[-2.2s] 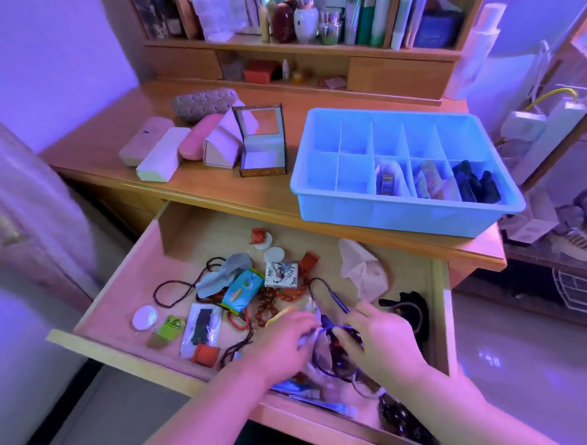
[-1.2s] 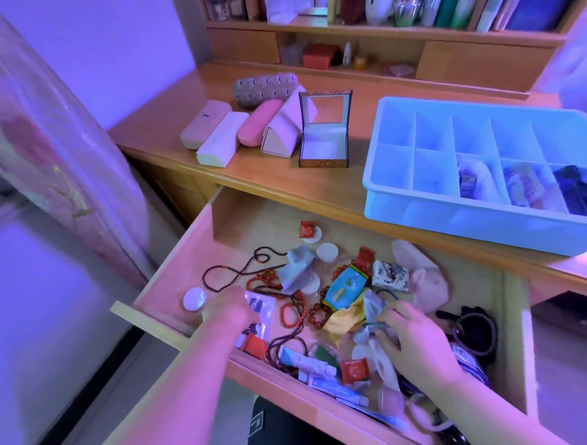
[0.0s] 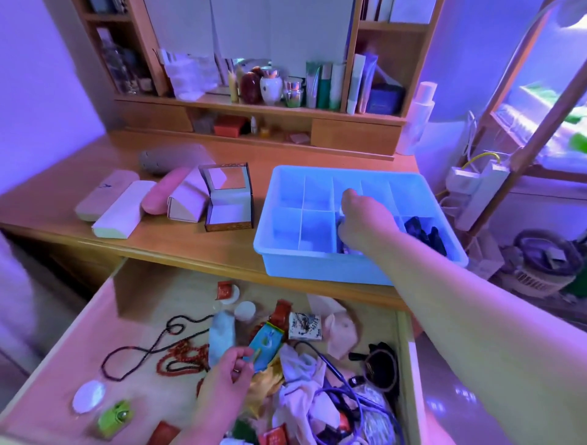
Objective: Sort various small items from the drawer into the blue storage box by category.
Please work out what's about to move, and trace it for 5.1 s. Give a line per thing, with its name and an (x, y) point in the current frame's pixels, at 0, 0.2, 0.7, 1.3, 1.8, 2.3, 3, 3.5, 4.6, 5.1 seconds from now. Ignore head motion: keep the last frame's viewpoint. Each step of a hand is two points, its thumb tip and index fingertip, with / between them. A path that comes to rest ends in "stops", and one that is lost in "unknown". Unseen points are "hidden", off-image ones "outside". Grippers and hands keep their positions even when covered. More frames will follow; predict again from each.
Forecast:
crinkled clear plastic bag: (374, 413) (374, 413) (374, 413) (363, 412) (354, 365) (311, 273) (325, 234) (327, 239) stops
pale pink cloth: (298, 406) (298, 406) (298, 406) (298, 406) (298, 406) (298, 406) (298, 406) (298, 406) (298, 406) (257, 444)
light blue cloth: (298, 365) (298, 365) (298, 365) (289, 363) (289, 368) (290, 374) stops
black-and-white patterned box: (305, 326) (305, 326) (305, 326) (305, 326) (305, 326) (305, 326) (305, 326) (305, 326) (299, 339) (338, 354)
blue neckband earphones: (339, 376) (339, 376) (339, 376) (329, 417) (351, 422) (326, 395) (326, 395) (326, 395) (326, 395) (328, 377)
left hand: (252, 370)/(255, 358) (251, 367)/(255, 357) (291, 385)/(300, 376) (320, 434)/(310, 429) (331, 402)/(331, 385) (311, 277)/(312, 280) (309, 235)/(308, 237) (299, 217)/(297, 219) (243, 398)/(239, 346) (239, 368)/(239, 347)
right hand: (353, 223)/(349, 211) (352, 239)/(353, 247) (352, 231)/(351, 232) (389, 398)/(388, 414) (361, 364)/(375, 371) (351, 299)/(362, 257) (383, 296)/(381, 291) (378, 267)/(369, 258) (307, 356)/(289, 333) outside/(272, 419)

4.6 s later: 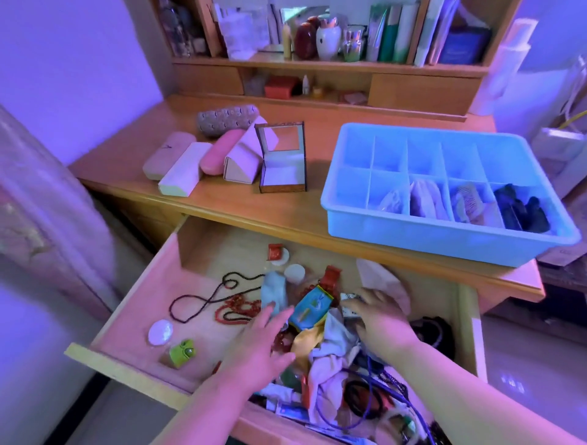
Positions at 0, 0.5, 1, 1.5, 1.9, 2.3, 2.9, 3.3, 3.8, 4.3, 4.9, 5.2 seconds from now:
small white and turquoise tube: (278, 394) (278, 394) (278, 394) (291, 399) (288, 407) (313, 317) (360, 192) (343, 199) stops
small white and blue tube: (306, 415) (306, 415) (306, 415) (306, 415) (306, 415) (307, 410) (308, 402) (316, 402) (317, 375) (386, 181) (359, 200) (359, 200)
green frog-shaped gadget: (182, 352) (182, 352) (196, 349) (217, 354) (236, 359) stops
yellow cloth: (307, 342) (307, 342) (365, 306) (363, 285) stops
pale pink cloth: (327, 381) (320, 390) (378, 294) (337, 309) stops
light blue cloth: (338, 338) (338, 338) (375, 316) (367, 316) stops
lavender-blue cloth: hidden hidden hidden hidden hidden hidden hidden hidden (305, 417) (305, 417) (292, 392) (285, 380)
black-and-white patterned box: (349, 304) (395, 320) stops
blue neckband earphones: (376, 385) (382, 353) (386, 327) (356, 364) (352, 375) (351, 373) stops
left hand: (294, 351)/(291, 304) (291, 324)/(291, 305) (197, 353)/(193, 335) (274, 385)/(287, 376) (278, 405)/(283, 392) (309, 315)/(311, 315) (292, 397)/(299, 391) (300, 410)/(301, 405) (320, 380)/(300, 396) (316, 397)/(324, 394) (326, 423)/(325, 402) (288, 345)/(288, 337)
right hand: (357, 321)/(339, 298) (338, 407)/(322, 373) (393, 298)/(396, 302) (388, 353)/(385, 359) (351, 362)/(347, 366) (325, 344)/(319, 316) (345, 187)/(364, 209) (322, 317)/(322, 311) (319, 390)/(322, 392) (368, 189)/(371, 187) (329, 289)/(329, 274) (344, 420)/(334, 422)

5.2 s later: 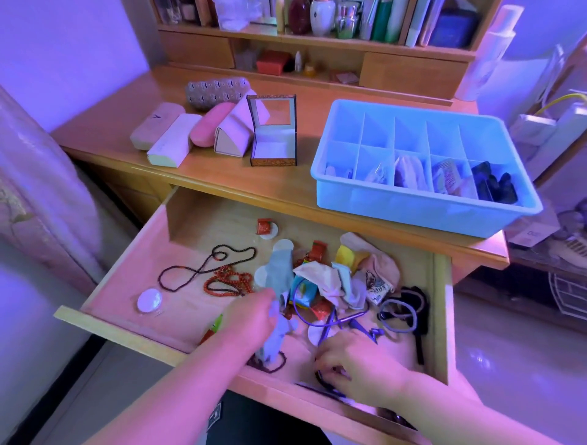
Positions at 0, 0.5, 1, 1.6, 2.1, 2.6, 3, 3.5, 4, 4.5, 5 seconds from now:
white tube with blue print: (326, 390) (331, 390) (356, 233) (340, 173) (340, 173) (340, 173) (340, 173) hidden hidden hidden hidden
white tube with green band: (395, 363) (395, 363) (395, 363) (395, 363) (395, 363) (396, 302) (397, 268) (361, 148) (343, 174) stops
yellow cloth: (347, 257) (347, 257) (347, 257) (347, 257) (347, 257) (347, 257) (347, 257) (347, 257) (347, 257) (357, 300) (375, 287)
pale pink cloth: (320, 279) (320, 279) (320, 279) (320, 279) (320, 279) (320, 279) (320, 279) (320, 279) (356, 319) (391, 358) (384, 343)
light blue cloth: (349, 283) (349, 283) (349, 283) (349, 283) (349, 283) (349, 283) (349, 283) (349, 283) (384, 305) (418, 325) hidden
lavender-blue cloth: (273, 335) (263, 320) (263, 320) (263, 320) (263, 320) (263, 320) (263, 320) (263, 320) (263, 320) (264, 335) (206, 294)
blue neckband earphones: (328, 323) (328, 323) (328, 323) (328, 323) (328, 323) (337, 307) (351, 304) (347, 297) (334, 321) (350, 334) (350, 334)
wide pale hair band: (345, 372) (345, 372) (345, 372) (345, 372) (330, 355) (327, 361) (325, 366) (322, 371) stops
left hand: (276, 310)/(275, 303) (322, 384)/(319, 382) (303, 287)/(316, 297) (346, 335)/(360, 328) (309, 348)/(310, 344) (333, 345)/(332, 335) (327, 311)/(333, 296) (319, 321)/(335, 316) (310, 330)/(326, 306) (259, 333)/(262, 312) (194, 279)/(204, 274)
right hand: (326, 373)/(317, 376) (357, 361)/(345, 357) (372, 232)/(363, 231) (351, 220)/(350, 220) (377, 354)/(385, 353) (367, 350)/(362, 326) (392, 263)/(397, 266) (351, 145)/(350, 141) (316, 289)/(301, 276) (359, 321)/(351, 313) (361, 319)/(352, 296)

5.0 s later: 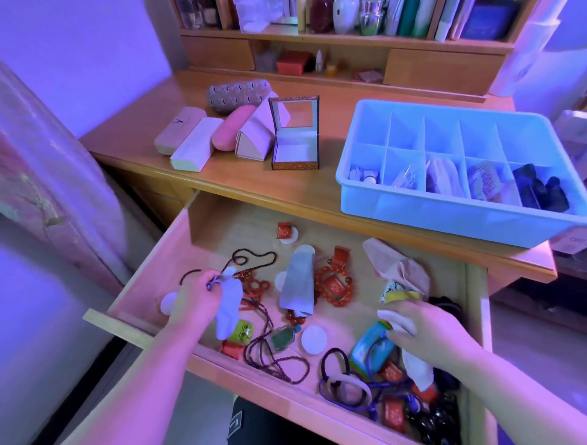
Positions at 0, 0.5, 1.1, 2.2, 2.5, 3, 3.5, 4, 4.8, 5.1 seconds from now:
blue compartment storage box: (459, 169) (459, 169) (459, 169) (459, 169) (459, 169) (459, 169) (459, 169) (459, 169) (459, 176) (453, 197)
small green glass bottle: (283, 338) (290, 338) (383, 181) (565, 153) stops
yellow cloth: (402, 297) (382, 310) (395, 299) (347, 283) (320, 274) (283, 262) (252, 251) stops
pale pink cloth: (413, 358) (382, 357) (382, 357) (357, 309) (302, 290) (251, 282) (256, 280) stops
light blue cloth: hidden hidden (435, 341) (435, 341) (403, 363) (325, 291) (318, 280) (296, 268) (302, 276) (302, 276)
grey-blue cloth: (299, 282) (299, 282) (299, 282) (299, 282) (299, 282) (299, 282) (299, 282) (303, 294) hidden hidden
black scrunchie: (446, 310) (446, 310) (446, 310) (446, 310) (446, 310) (446, 310) (380, 346) (395, 339) stops
left hand: (216, 284)/(225, 280) (289, 341)/(281, 330) (309, 283)/(302, 274) (345, 314)/(345, 302) (297, 282)/(289, 293) (254, 284)/(239, 282) (342, 306)/(343, 293) (290, 270)/(288, 248) (332, 174)/(336, 171) (344, 166)/(351, 177)
right hand: (388, 331)/(378, 306) (368, 315)/(366, 298) (382, 189)/(383, 173) (436, 334)/(417, 299) (419, 329)/(398, 319) (426, 286)/(420, 279) (386, 359)/(362, 340) (468, 231)/(456, 229) (505, 195)/(515, 196) (544, 189)/(522, 192)

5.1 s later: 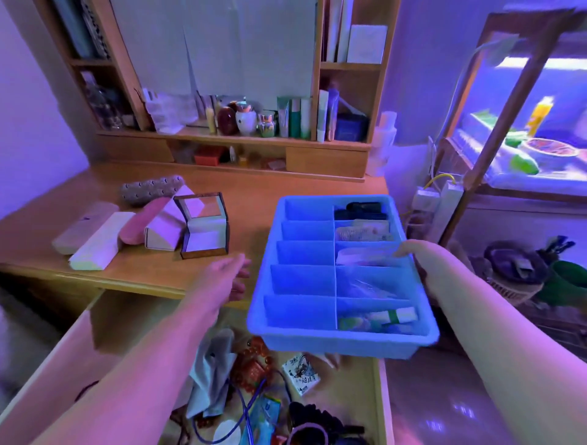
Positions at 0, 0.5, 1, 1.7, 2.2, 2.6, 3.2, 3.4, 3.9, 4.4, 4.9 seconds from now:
blue compartment storage box: (338, 271) (333, 261) (327, 247) stops
black scrunchie: (316, 419) (316, 419) (316, 419) (316, 419) (318, 427) (311, 420) (318, 405) (324, 394) (382, 239) (381, 253) (380, 265)
black hair clips: (351, 429) (351, 429) (351, 429) (351, 429) (351, 429) (351, 429) (351, 429) (351, 429) (351, 429) (351, 429) (305, 424)
grey-purple hair tie: (308, 435) (308, 435) (308, 435) (308, 435) (301, 443) (245, 396) stops
left hand: (241, 255)/(250, 263) (268, 253)/(271, 259) (300, 268)/(302, 274) (260, 279)/(259, 282) (287, 436)/(296, 436) (236, 411)/(243, 410) (230, 407)/(239, 403) (232, 408)/(240, 403) (237, 409)/(243, 408) stops
right hand: (395, 259)/(387, 260) (421, 259)/(422, 254) (387, 281)/(395, 268) (418, 245)/(405, 252) (336, 417)/(325, 404) (321, 407)/(327, 408) (320, 415)/(322, 412) (323, 383)/(317, 387) (388, 233)/(390, 246) (356, 279)/(359, 277) (319, 426)/(313, 408)

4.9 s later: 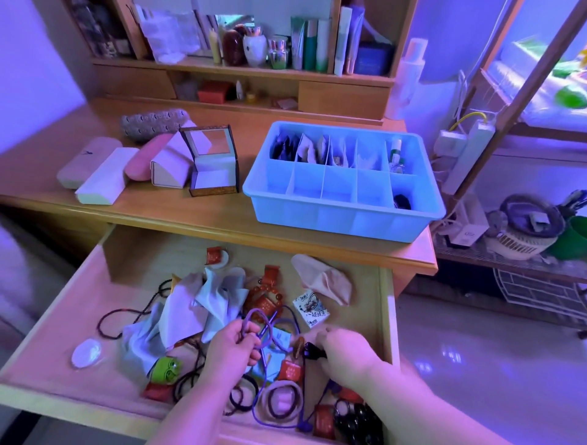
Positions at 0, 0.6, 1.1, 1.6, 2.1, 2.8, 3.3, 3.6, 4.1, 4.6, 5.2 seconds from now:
black hair clips: (314, 351) (419, 168) (404, 200) (404, 200) (404, 200) hidden hidden hidden hidden hidden hidden
grey-purple hair tie: (256, 326) (257, 327) (267, 330) (279, 335) (309, 303) (397, 190) (411, 199) (411, 199) (411, 199) (411, 199) hidden
thin black hair tie: (334, 368) (334, 368) (334, 368) (323, 327) (319, 296) hidden hidden hidden hidden hidden hidden
wide pale hair band: (282, 400) (282, 400) (282, 400) (282, 400) (282, 400) (282, 400) (286, 399) (281, 402) (271, 331) (317, 328) (398, 199)
black ring hair tie: (283, 401) (283, 401) (283, 401) (283, 401) (283, 401) (283, 401) (283, 401) (283, 401) (284, 360) stops
left hand: (248, 338)/(256, 335) (250, 339)/(258, 336) (257, 335)/(263, 329) (270, 330)/(281, 334) (279, 331)/(290, 341) (268, 337)/(277, 333) (282, 364)/(300, 343) (277, 325)/(282, 327) (262, 333)/(267, 334) (307, 331)/(311, 334) (258, 337)/(269, 332)
right hand: (327, 353)/(321, 339) (422, 175)/(415, 177) (367, 248)/(367, 250) (330, 334)/(328, 334) (316, 297)/(306, 293) (393, 184)/(394, 185) (338, 303)/(337, 302) (309, 364)/(305, 366) (290, 340)/(298, 348) (309, 323)/(311, 331) (401, 194)/(407, 206)

